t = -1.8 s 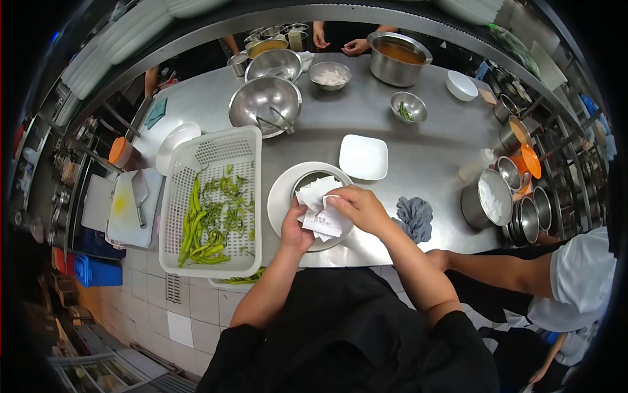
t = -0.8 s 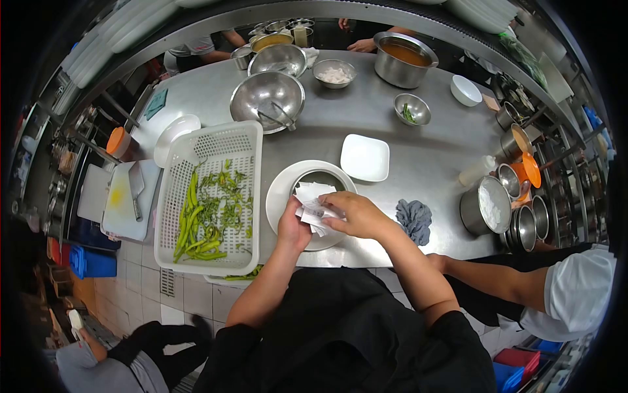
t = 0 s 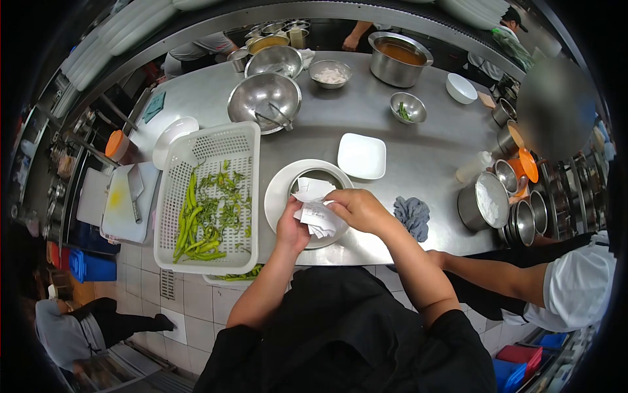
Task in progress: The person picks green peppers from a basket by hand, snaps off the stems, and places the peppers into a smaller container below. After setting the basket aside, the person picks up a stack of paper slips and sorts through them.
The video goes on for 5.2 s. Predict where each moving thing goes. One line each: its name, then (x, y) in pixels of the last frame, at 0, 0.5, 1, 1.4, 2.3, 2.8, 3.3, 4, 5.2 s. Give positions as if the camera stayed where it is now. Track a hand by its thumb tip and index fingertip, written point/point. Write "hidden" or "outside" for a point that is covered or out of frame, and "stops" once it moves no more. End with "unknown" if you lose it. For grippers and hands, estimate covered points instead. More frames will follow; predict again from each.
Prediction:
stack of white paper slips: (317, 208) (313, 208) (341, 201) (355, 200) (340, 207) (337, 207) (336, 205) (327, 205) (332, 214)
left hand: (299, 199)/(303, 188) (303, 205)/(304, 190) (332, 191)/(333, 180) (348, 198)/(345, 178) (321, 199)/(327, 185) (322, 200)/(321, 187) (327, 207)/(331, 198) (311, 195)/(325, 193) (315, 217)/(323, 206)
right hand: (333, 204)/(328, 198) (324, 220)/(323, 199) (357, 199)/(354, 192) (374, 200)/(372, 194) (355, 196)/(353, 190) (352, 194)/(351, 190) (351, 190)/(350, 190) (339, 219)/(339, 191) (346, 204)/(345, 200)

